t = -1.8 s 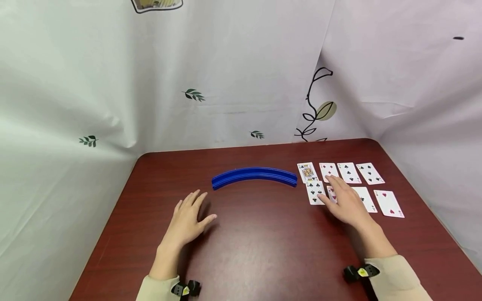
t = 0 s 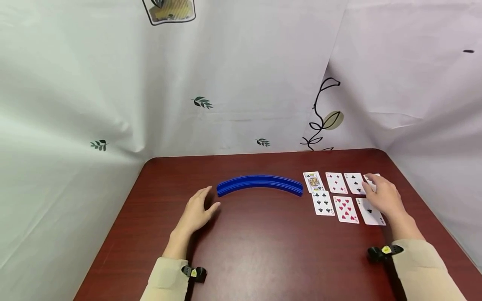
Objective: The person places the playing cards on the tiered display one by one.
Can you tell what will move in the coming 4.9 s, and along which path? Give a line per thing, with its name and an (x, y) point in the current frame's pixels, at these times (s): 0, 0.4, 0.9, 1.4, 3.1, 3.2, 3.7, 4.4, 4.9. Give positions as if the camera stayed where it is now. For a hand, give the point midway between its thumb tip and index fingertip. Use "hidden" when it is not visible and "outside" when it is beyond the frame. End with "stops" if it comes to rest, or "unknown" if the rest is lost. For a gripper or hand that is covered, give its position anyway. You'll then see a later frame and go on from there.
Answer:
five of spades playing card: (375, 182) (375, 182) (375, 182) (375, 182) (379, 186) (379, 186) (375, 182) (356, 164) (331, 164)
three of clubs playing card: (355, 183) (355, 183) (355, 183) (355, 183) (355, 183) (355, 183) (355, 183) (343, 170) (343, 170)
left hand: (211, 197) (213, 196) (214, 194) (215, 192) stops
right hand: (366, 179) (374, 180) (378, 180) (377, 179) (377, 182) (377, 182) (379, 174) (366, 158) (339, 158)

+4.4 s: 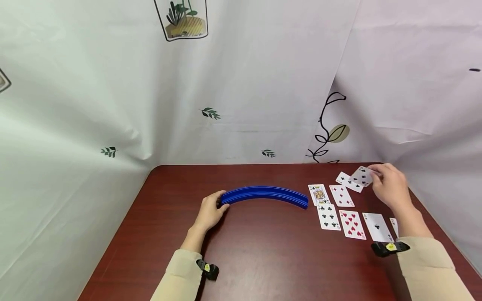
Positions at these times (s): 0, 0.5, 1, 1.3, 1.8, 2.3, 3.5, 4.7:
five of spades playing card: (362, 176) (337, 176) (317, 175) (308, 175) (297, 176) (281, 179) (250, 182) (232, 185)
right hand: (372, 171) (345, 170) (325, 169) (314, 169) (302, 170) (284, 173) (248, 176) (234, 180)

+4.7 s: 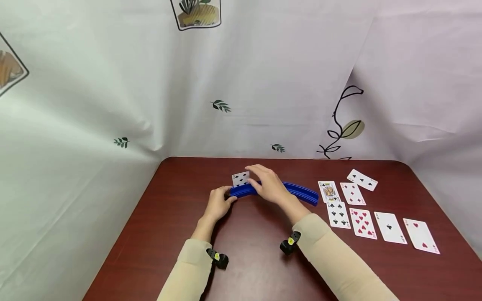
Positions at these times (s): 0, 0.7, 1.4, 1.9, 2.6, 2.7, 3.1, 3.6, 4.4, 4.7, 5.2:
right hand: (243, 175) (274, 172) (300, 171) (321, 171) (336, 173) (338, 174) (348, 177) (357, 184) (373, 193) (378, 197) (389, 204)

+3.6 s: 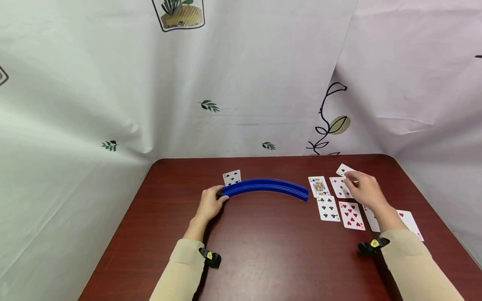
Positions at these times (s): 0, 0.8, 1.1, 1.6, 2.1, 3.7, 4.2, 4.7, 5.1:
right hand: (345, 178) (360, 187) (365, 190) (375, 197) (383, 205) (403, 221) unknown

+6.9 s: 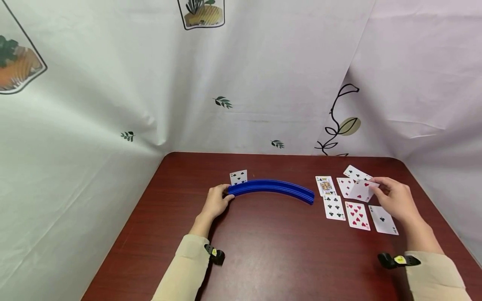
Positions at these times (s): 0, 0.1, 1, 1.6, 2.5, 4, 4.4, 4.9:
two of hearts playing card: (363, 191) (361, 190) (343, 184) (326, 181) (307, 178) (276, 176) (269, 178) (262, 180)
right hand: (373, 185) (370, 185) (351, 179) (332, 175) (311, 174) (280, 172) (272, 174) (263, 175)

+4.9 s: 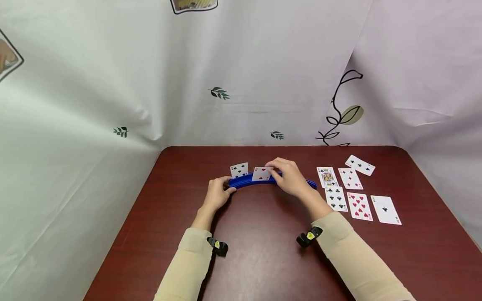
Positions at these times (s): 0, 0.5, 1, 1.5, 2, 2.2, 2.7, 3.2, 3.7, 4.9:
two of hearts playing card: (262, 174) (253, 176) (247, 177) (243, 179) stops
right hand: (263, 169) (254, 171) (247, 173) (243, 174) (243, 174) (246, 173) (261, 172) (279, 166) (298, 161) (328, 159)

